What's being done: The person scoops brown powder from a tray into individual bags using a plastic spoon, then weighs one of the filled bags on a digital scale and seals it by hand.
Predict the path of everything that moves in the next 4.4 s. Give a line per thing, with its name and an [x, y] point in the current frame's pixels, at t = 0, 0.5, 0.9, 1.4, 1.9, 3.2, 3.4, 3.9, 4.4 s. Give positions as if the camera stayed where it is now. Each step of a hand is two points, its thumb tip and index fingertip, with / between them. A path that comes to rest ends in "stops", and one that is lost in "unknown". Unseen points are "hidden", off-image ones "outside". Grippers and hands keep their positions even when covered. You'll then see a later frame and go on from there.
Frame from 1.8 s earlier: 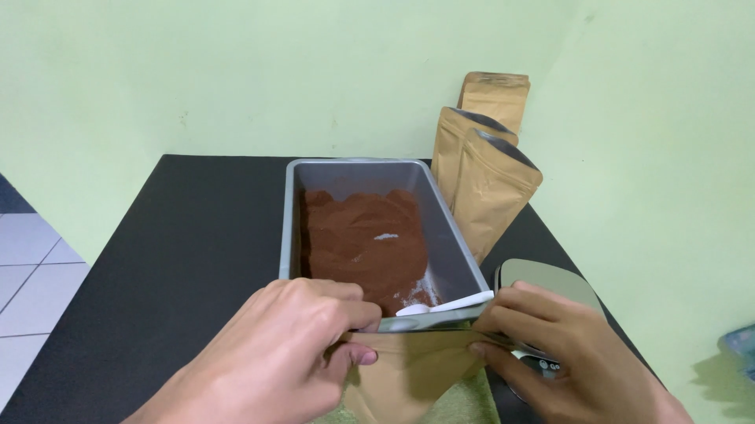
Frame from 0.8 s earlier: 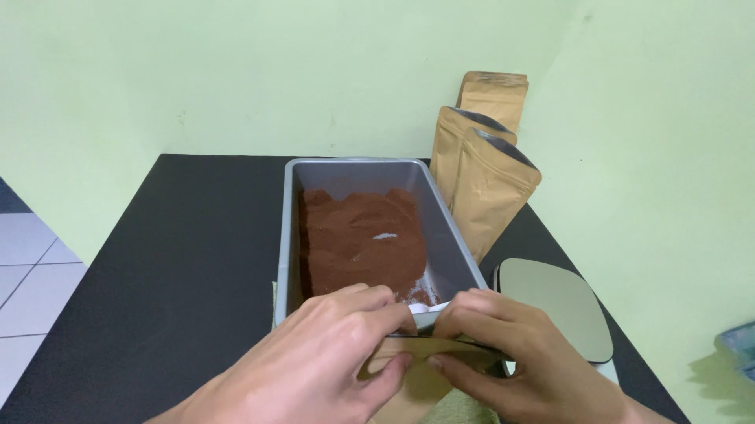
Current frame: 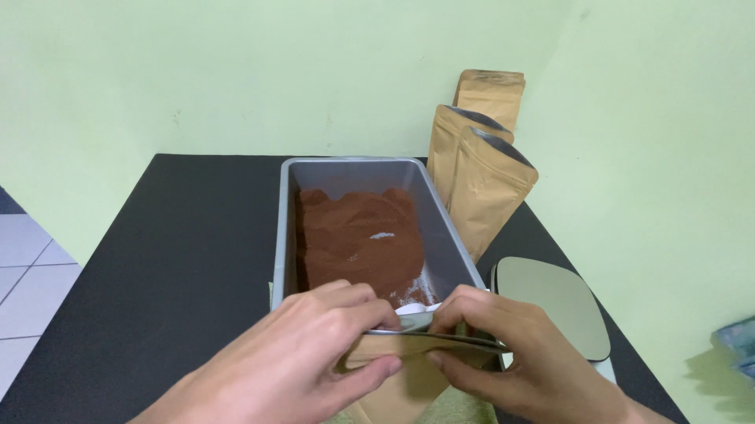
left hand: [400, 358]/[388, 348] [389, 353]/[378, 355] [395, 349]/[385, 359] [400, 364]/[393, 355] [395, 355]/[370, 357] [369, 341]/[315, 357] [400, 372]/[395, 337] [399, 349]/[382, 353] [386, 342]/[362, 356]
right hand: [431, 355]/[439, 348] [442, 348]/[451, 346] [430, 350]/[440, 351] [419, 354]/[426, 352] [421, 348]/[424, 340] [470, 336]/[490, 341] [445, 366]/[438, 336] [428, 343]/[443, 343] [414, 352]/[437, 349]

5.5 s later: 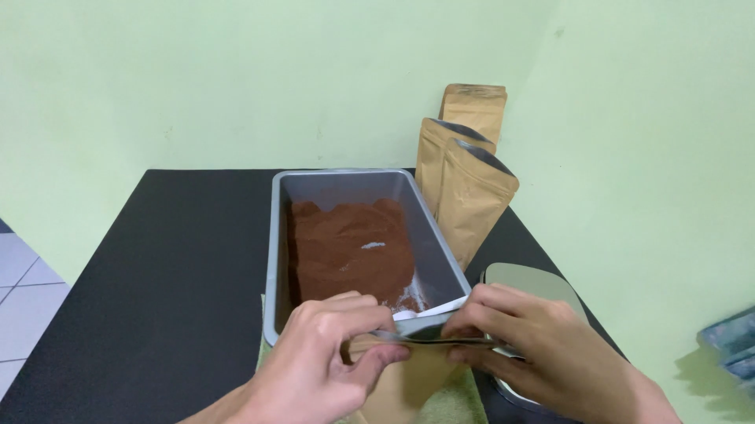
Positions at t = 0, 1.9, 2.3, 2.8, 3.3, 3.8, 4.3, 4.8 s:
kraft paper pouch: [408, 382] [283, 318] [140, 164] [178, 185] stops
kraft paper pouch: [472, 203] [472, 203] [462, 198] [475, 198] [427, 123] [316, 128] [298, 127] [295, 126]
white plastic spoon: [434, 310] [434, 310] [434, 310] [434, 310] [434, 310] [434, 310] [397, 213] [337, 219]
left hand: [403, 343]/[395, 347] [210, 262]/[192, 282] [42, 100]/[39, 94] [131, 140]/[116, 112] [458, 232]/[357, 40] [355, 151]/[260, 85] [338, 148]/[240, 99] [338, 151]/[235, 92]
right hand: [455, 349]/[456, 342] [525, 260]/[526, 263] [484, 162]/[486, 152] [489, 176]/[502, 180] [454, 136]/[464, 136] [417, 295]/[433, 286] [426, 215]/[429, 221] [356, 222]/[354, 221]

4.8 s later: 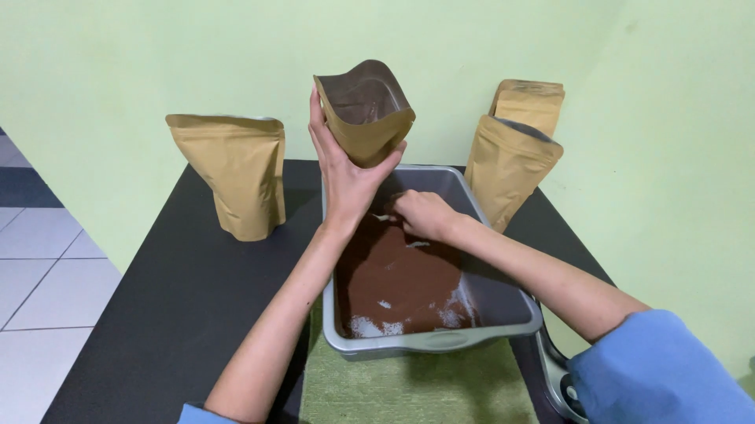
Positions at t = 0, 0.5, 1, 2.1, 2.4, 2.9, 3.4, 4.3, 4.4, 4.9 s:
kraft paper pouch: [366, 120] [364, 123] [350, 120] [352, 127] [357, 125] [364, 129] [366, 129] [367, 131] [364, 133] [382, 157]
white plastic spoon: [387, 217] [393, 281] [381, 216] [410, 263] [433, 193] [454, 263] [433, 221] [392, 248] [393, 252] [469, 201]
left hand: [407, 148]/[311, 81] [405, 144]/[315, 91] [396, 136]/[296, 94] [397, 142]/[300, 98] [400, 143]/[305, 98] [403, 149]/[311, 100] [403, 149]/[315, 98] [402, 146]/[319, 98] [400, 145]/[319, 97] [409, 161]/[351, 113]
right hand: [405, 221]/[401, 219] [417, 265]/[419, 262] [406, 212]/[402, 213] [440, 246]/[434, 251] [451, 188]/[453, 199] [494, 245]/[481, 249] [455, 221]/[451, 223] [413, 238]/[406, 253] [426, 238]/[419, 253] [497, 193]/[510, 210]

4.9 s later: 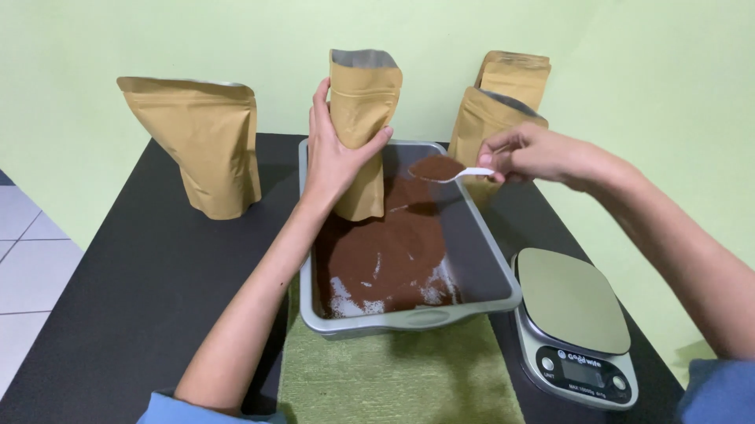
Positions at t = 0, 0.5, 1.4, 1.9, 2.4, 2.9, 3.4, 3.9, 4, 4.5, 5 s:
kraft paper pouch: [362, 127] [382, 135] [360, 113] [361, 109] [360, 108] [362, 121] [384, 131] [386, 135] [377, 128] [363, 110] [364, 111]
white plastic spoon: [452, 173] [467, 80] [451, 197] [393, 228] [368, 228] [437, 187] [466, 83] [418, 78] [460, 84] [420, 241] [363, 231]
left hand: [391, 131]/[329, 78] [407, 154]/[362, 87] [391, 128]/[320, 67] [390, 125]/[319, 66] [389, 125]/[317, 66] [390, 130]/[328, 73] [406, 154]/[361, 82] [406, 156]/[363, 85] [401, 147]/[348, 79] [392, 126]/[323, 65] [392, 126]/[324, 66]
right hand: [481, 166]/[494, 183] [514, 77]/[507, 93] [492, 188]/[486, 185] [414, 220]/[400, 219] [392, 219]/[382, 235] [462, 176]/[469, 197] [506, 82]/[505, 103] [478, 68]/[471, 75] [528, 86]/[521, 92] [441, 236]/[447, 233] [380, 226]/[376, 237]

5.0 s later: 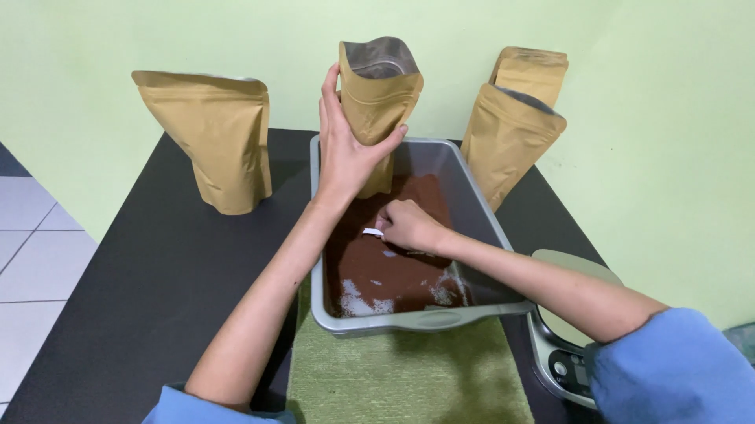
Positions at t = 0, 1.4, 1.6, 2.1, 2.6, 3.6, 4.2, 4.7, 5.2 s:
kraft paper pouch: [377, 111] [404, 146] [398, 143] [365, 102] [373, 104] [390, 137] [406, 144] [361, 98] [356, 83]
white plastic spoon: [373, 232] [443, 102] [438, 85] [439, 203] [380, 214] [469, 164] [434, 109] [453, 152] [414, 181]
left hand: [406, 127]/[338, 65] [427, 167]/[391, 92] [421, 160]/[379, 88] [394, 119]/[325, 60] [400, 122]/[333, 61] [418, 154]/[374, 84] [423, 168]/[397, 95] [391, 113]/[321, 57] [384, 100]/[307, 48]
right hand: [390, 227]/[385, 238] [500, 85]/[484, 97] [510, 74]/[494, 82] [470, 192]/[466, 200] [389, 206]/[392, 215] [504, 155]/[507, 178] [472, 94]/[465, 104] [502, 156]/[496, 153] [434, 177]/[429, 178]

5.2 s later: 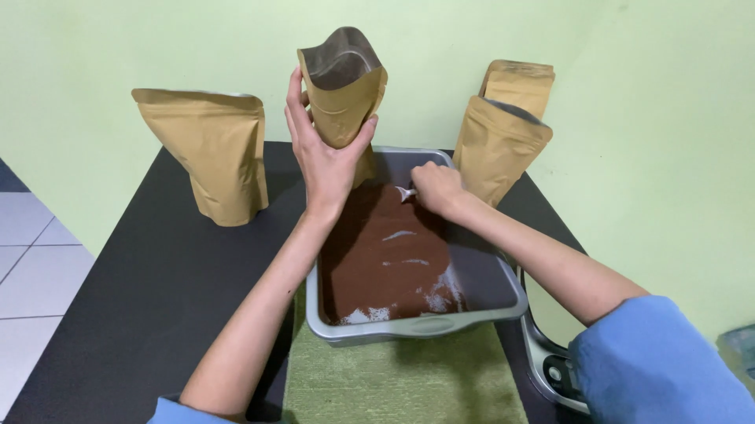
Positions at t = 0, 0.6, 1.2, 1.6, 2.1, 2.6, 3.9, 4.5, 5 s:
kraft paper pouch: [344, 102] [343, 104] [369, 139] [385, 150] [393, 155] [360, 128] [368, 136] [385, 150] [398, 158]
white plastic spoon: [407, 193] [376, 247] [423, 218] [481, 133] [419, 118] [440, 213] [380, 245] [468, 138] [423, 116]
left hand: [372, 118]/[296, 70] [372, 117]/[297, 72] [393, 146]/[338, 92] [406, 167]/[367, 102] [412, 173]/[380, 105] [384, 135]/[324, 85] [395, 142]/[336, 90] [410, 165]/[366, 101] [419, 176]/[384, 108]
right hand: [427, 189]/[422, 190] [384, 235]/[380, 249] [457, 204]/[453, 222] [519, 131]/[519, 152] [471, 104]/[450, 108] [472, 212]/[468, 214] [397, 236]/[404, 252] [501, 135]/[499, 152] [464, 106]/[458, 113]

